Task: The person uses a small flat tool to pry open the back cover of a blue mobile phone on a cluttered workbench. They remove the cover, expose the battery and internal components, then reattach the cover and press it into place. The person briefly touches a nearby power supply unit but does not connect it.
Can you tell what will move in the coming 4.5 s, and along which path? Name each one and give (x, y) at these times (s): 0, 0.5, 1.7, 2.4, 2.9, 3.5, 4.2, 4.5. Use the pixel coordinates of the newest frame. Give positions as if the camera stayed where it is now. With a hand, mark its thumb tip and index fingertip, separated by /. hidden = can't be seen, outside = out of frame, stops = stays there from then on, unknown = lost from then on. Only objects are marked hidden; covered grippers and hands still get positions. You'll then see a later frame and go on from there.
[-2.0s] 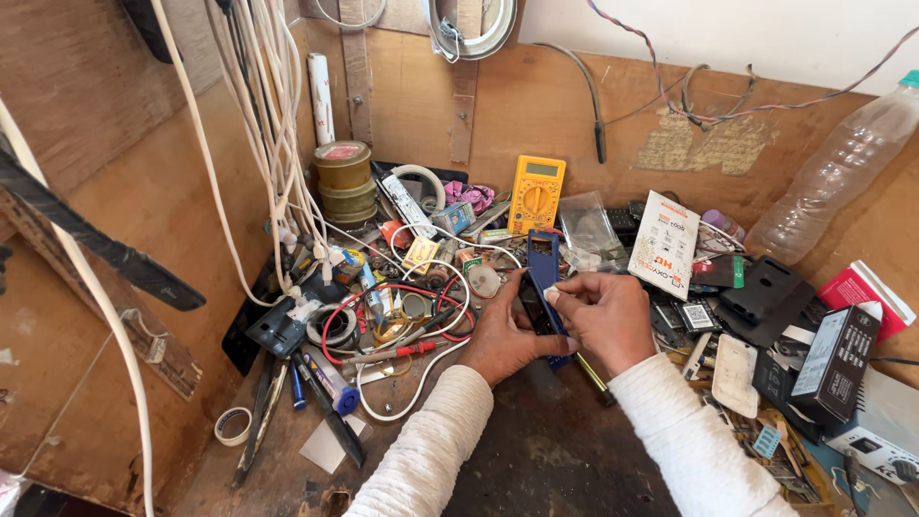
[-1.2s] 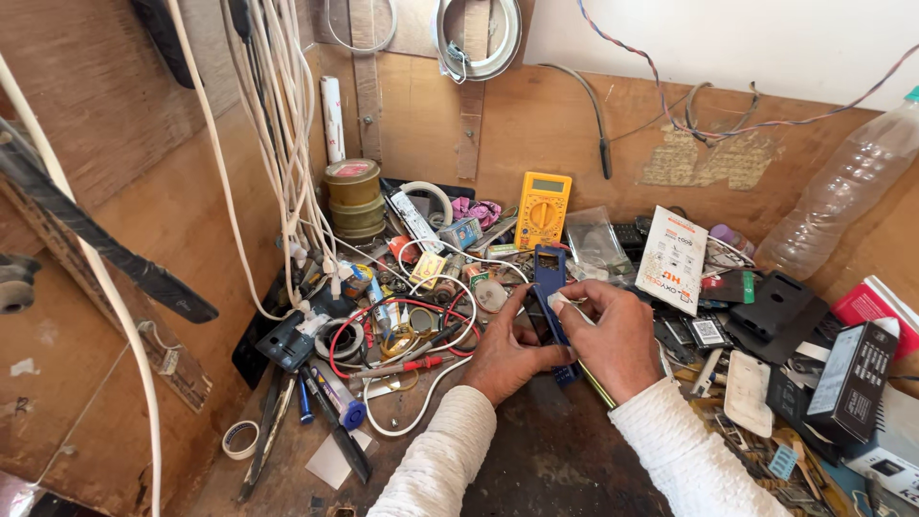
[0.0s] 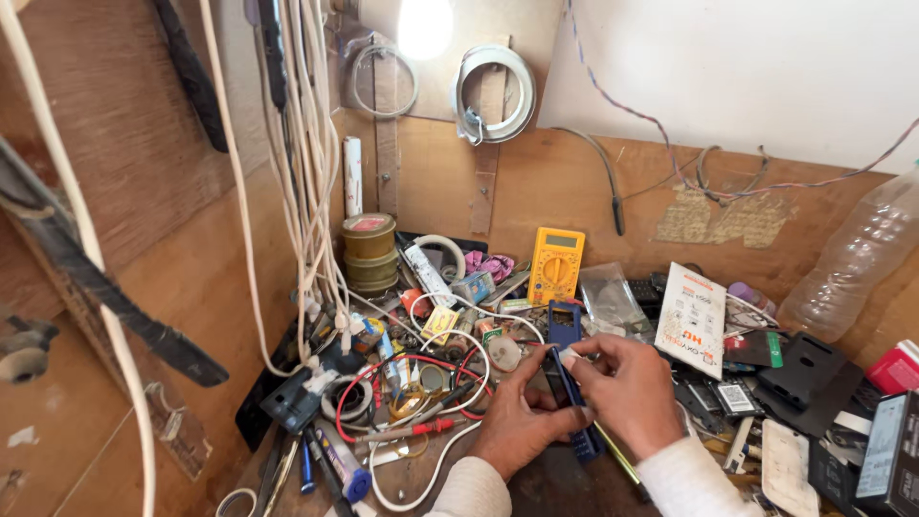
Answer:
blue mobile phone body with circuit board: (569, 399) (561, 398) (538, 402) (541, 405) (550, 402) (548, 409) stops
blue phone rear housing frame: (573, 399) (564, 398) (538, 402) (541, 405) (546, 401) (545, 408) stops
flat white and blue pry tool: (574, 360) (640, 449) (625, 462) (614, 453) (613, 469) (614, 479) (612, 477) (620, 458)
left hand: (583, 417)/(551, 349) (570, 411)/(537, 347) (532, 402)/(517, 354) (531, 406)/(522, 364) (545, 392)/(527, 364) (565, 423)/(527, 362) (571, 429)/(531, 359) (562, 428)/(537, 358)
right hand: (567, 359)/(575, 351) (633, 448)/(640, 447) (593, 457)/(586, 442) (576, 444)/(569, 425) (582, 453)/(585, 421) (585, 457)/(583, 440) (590, 458)/(591, 439) (590, 443)/(586, 431)

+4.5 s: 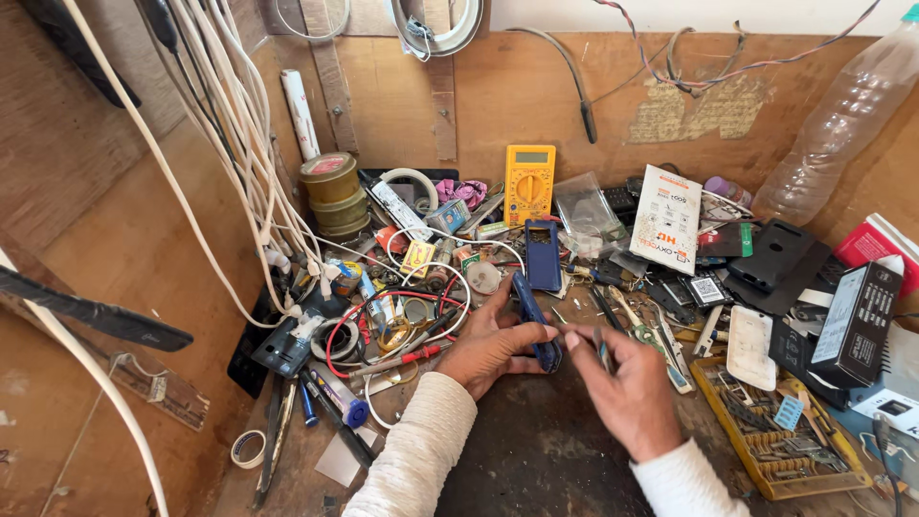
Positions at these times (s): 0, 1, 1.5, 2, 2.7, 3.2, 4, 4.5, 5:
flat white and blue pry tool: (603, 353) (565, 303) (560, 284) (557, 272) (562, 302) (554, 296) (558, 297) (564, 305) (550, 285)
right hand: (574, 343)/(570, 334) (548, 310)/(539, 285) (540, 290)/(529, 279) (538, 282)/(531, 274) (555, 292)/(551, 288) (556, 297)/(554, 287) (553, 292)/(553, 284) (549, 293)/(548, 290) (554, 283)/(555, 273)

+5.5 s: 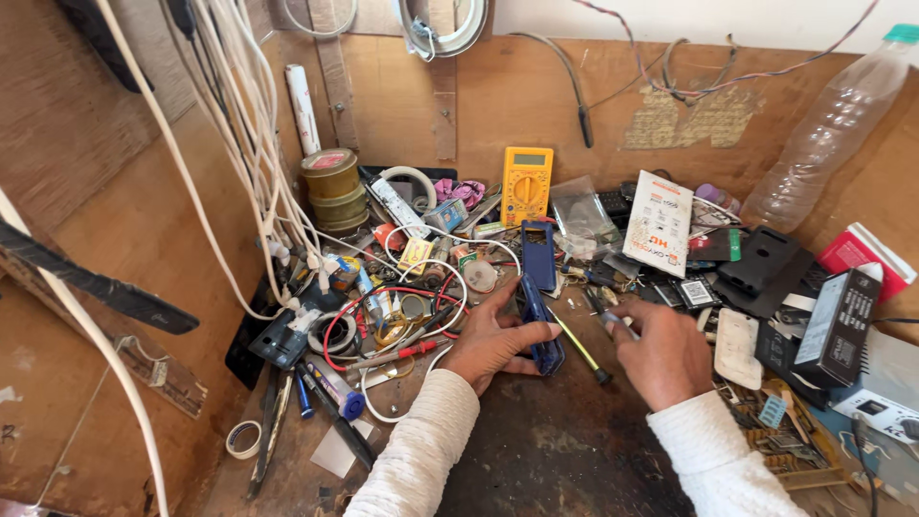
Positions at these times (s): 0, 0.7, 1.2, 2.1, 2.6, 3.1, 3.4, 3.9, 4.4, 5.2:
blue mobile phone body with circuit board: (540, 325) (524, 336) (518, 341) (527, 343) stops
blue phone rear housing frame: (537, 325) (521, 332) (516, 335) (516, 333) (516, 334) (519, 336) (516, 334) (507, 328) (497, 327) (497, 329)
flat white and blue pry tool: (617, 322) (638, 333) (640, 339) (672, 375) stops
left hand: (553, 331)/(523, 278) (547, 349)/(511, 296) (533, 344)/(507, 304) (527, 331)/(503, 302) (528, 332)/(503, 302) (533, 338)/(515, 305) (529, 336)/(506, 303) (518, 326)/(506, 309) (503, 316)/(504, 310) (497, 310)/(504, 315)
right hand: (610, 325)/(615, 315) (578, 364)/(589, 347) (574, 372)/(586, 352) (533, 360)/(546, 337) (534, 351)/(541, 340) (531, 349)/(534, 342) (529, 347)/(532, 345) (532, 347)/(532, 348) (530, 345)/(531, 348) (531, 343)/(546, 343)

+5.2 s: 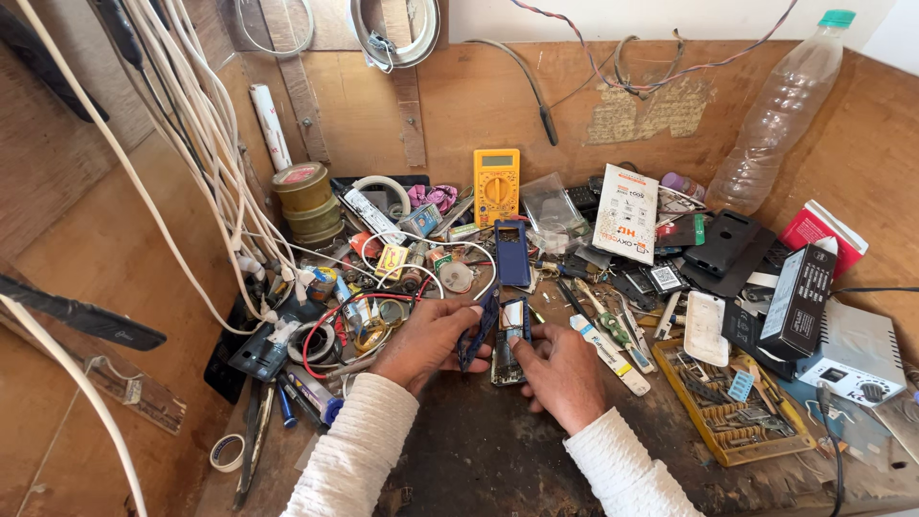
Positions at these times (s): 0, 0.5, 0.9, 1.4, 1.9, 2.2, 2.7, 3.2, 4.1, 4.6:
yellow-green screwdriver: (538, 317) (538, 317) (538, 317) (538, 317) (538, 317) (538, 317) (563, 326) (561, 329) (607, 312) (612, 319)
left hand: (477, 310)/(486, 314) (492, 322)/(495, 317) (497, 326)/(497, 318) (492, 318)/(497, 313) (491, 318)/(493, 311) (508, 339)/(478, 307) (503, 356)/(471, 310) (503, 357)/(475, 312) (534, 370)/(489, 319) (504, 385)/(482, 325)
right hand: (513, 340)/(528, 338) (508, 311)/(519, 310) (509, 310)/(517, 310) (510, 310)/(518, 312) (517, 306)/(520, 306) (564, 323)/(576, 317) (567, 336)/(581, 328) (571, 343)/(577, 331) (611, 317)/(620, 306) (652, 354)/(657, 337)

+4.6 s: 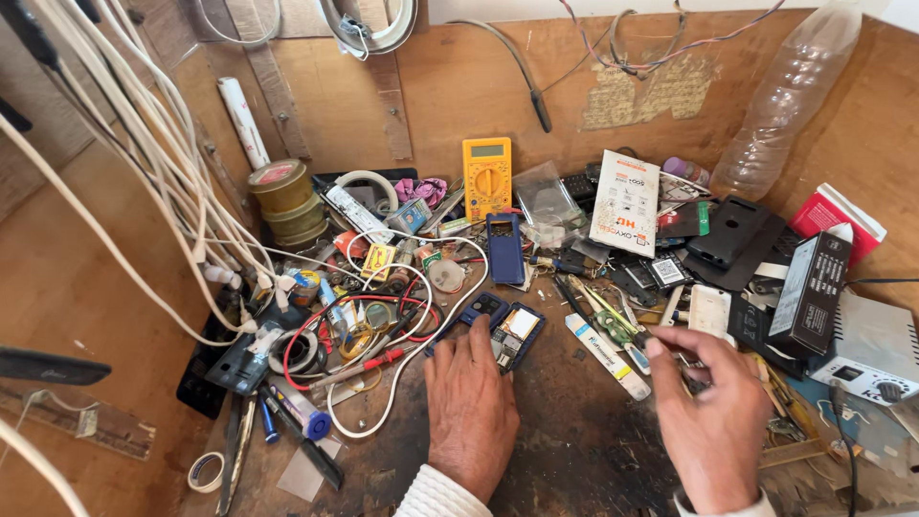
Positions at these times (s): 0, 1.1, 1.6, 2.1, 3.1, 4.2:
left hand: (501, 382)/(477, 321) (496, 403)/(484, 362) unknown
right hand: (654, 348)/(660, 330) (781, 427)/(794, 407) outside (870, 400)/(900, 368) (550, 150)/(554, 145) (671, 276)/(651, 271)

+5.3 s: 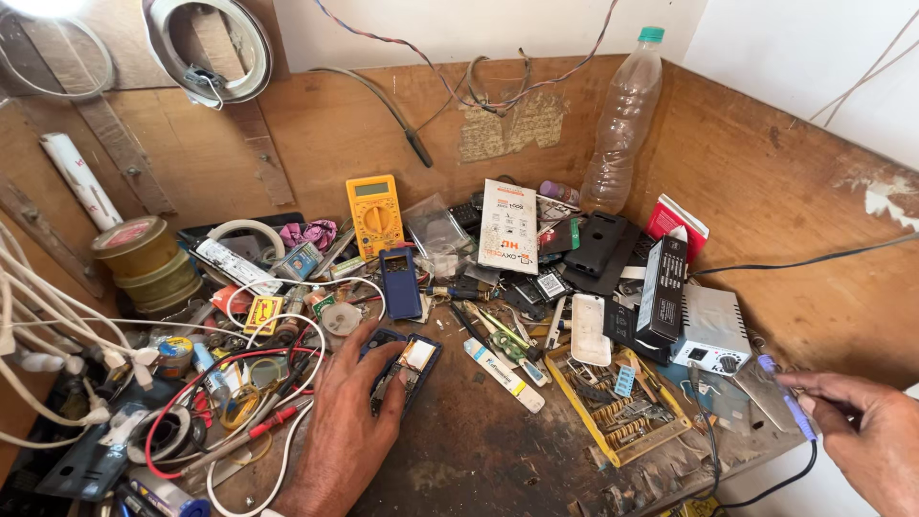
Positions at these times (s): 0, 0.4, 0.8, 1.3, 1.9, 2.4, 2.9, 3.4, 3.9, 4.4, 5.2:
left hand: (398, 381)/(397, 340) (403, 382)/(401, 343) (399, 385)/(394, 347) (399, 387)/(396, 348) (400, 386)/(394, 352) (392, 375)/(388, 346) (384, 364)/(376, 332) (400, 359)/(386, 325) (398, 365)/(384, 329) (399, 370)/(385, 335) (392, 379)/(381, 340)
right hand: (805, 405)/(782, 379) (773, 383)/(787, 379) (728, 375)/(743, 371) (723, 374)/(743, 371) (720, 372)/(751, 377) (718, 372)/(757, 376) (728, 369)/(753, 369) (728, 364)/(750, 362) (749, 372)/(758, 358) (735, 365)/(760, 369) (762, 350)/(778, 351)

